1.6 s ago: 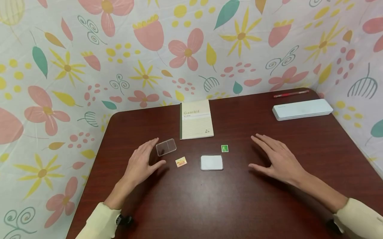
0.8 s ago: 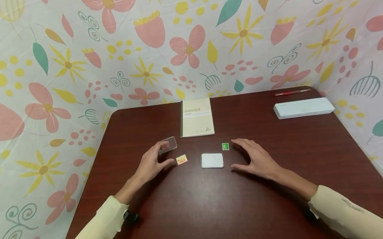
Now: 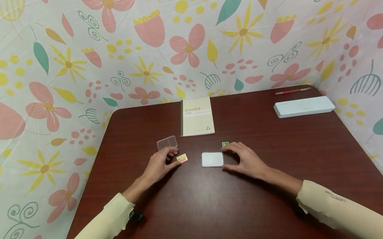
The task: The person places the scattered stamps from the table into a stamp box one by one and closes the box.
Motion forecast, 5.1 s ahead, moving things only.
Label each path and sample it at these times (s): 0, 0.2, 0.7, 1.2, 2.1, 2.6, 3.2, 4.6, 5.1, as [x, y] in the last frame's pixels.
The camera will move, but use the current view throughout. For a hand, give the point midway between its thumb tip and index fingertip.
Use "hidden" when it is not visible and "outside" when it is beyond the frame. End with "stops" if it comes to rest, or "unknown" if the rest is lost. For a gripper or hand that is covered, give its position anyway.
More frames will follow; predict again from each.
orange and yellow stamp: [182, 158] [182, 158] [182, 158] [183, 158] [183, 159] [188, 153] [188, 153] [187, 155] [186, 155]
left hand: [185, 157] [186, 158] [187, 158] [187, 159] [188, 160] [187, 160] [192, 153] [195, 157] [194, 157]

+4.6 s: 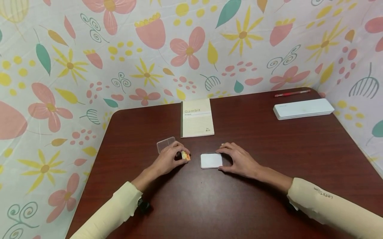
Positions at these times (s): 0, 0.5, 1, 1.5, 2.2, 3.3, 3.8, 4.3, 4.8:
orange and yellow stamp: [186, 156] [185, 156] [186, 155] [189, 155] [196, 157] [207, 159] stops
left hand: [194, 158] [194, 158] [193, 154] [195, 152] [203, 154] [211, 157] stops

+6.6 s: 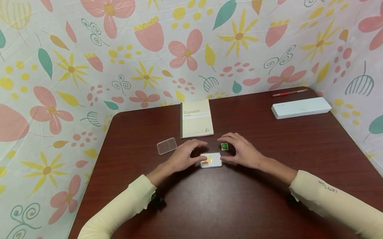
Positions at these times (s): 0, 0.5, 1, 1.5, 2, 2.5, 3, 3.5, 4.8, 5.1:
left hand: [213, 151] [212, 154] [214, 159] stops

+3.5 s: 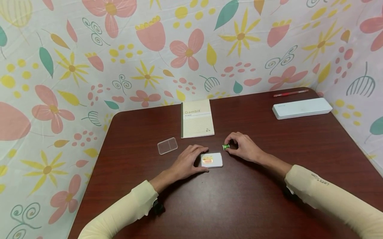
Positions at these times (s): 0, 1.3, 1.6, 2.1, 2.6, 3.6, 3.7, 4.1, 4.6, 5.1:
green stamp: [226, 147] [226, 146] [226, 146] [226, 144] [224, 145] [218, 157] stops
right hand: [232, 148] [232, 147] [232, 146] [231, 145] [229, 144] [224, 155] stops

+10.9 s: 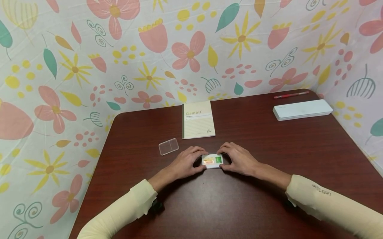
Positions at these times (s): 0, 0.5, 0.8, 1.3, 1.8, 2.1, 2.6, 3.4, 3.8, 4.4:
right hand: [225, 160] [225, 160] [225, 160] [225, 160] [226, 160] [226, 160] [225, 158] [206, 143] [191, 141] [182, 142]

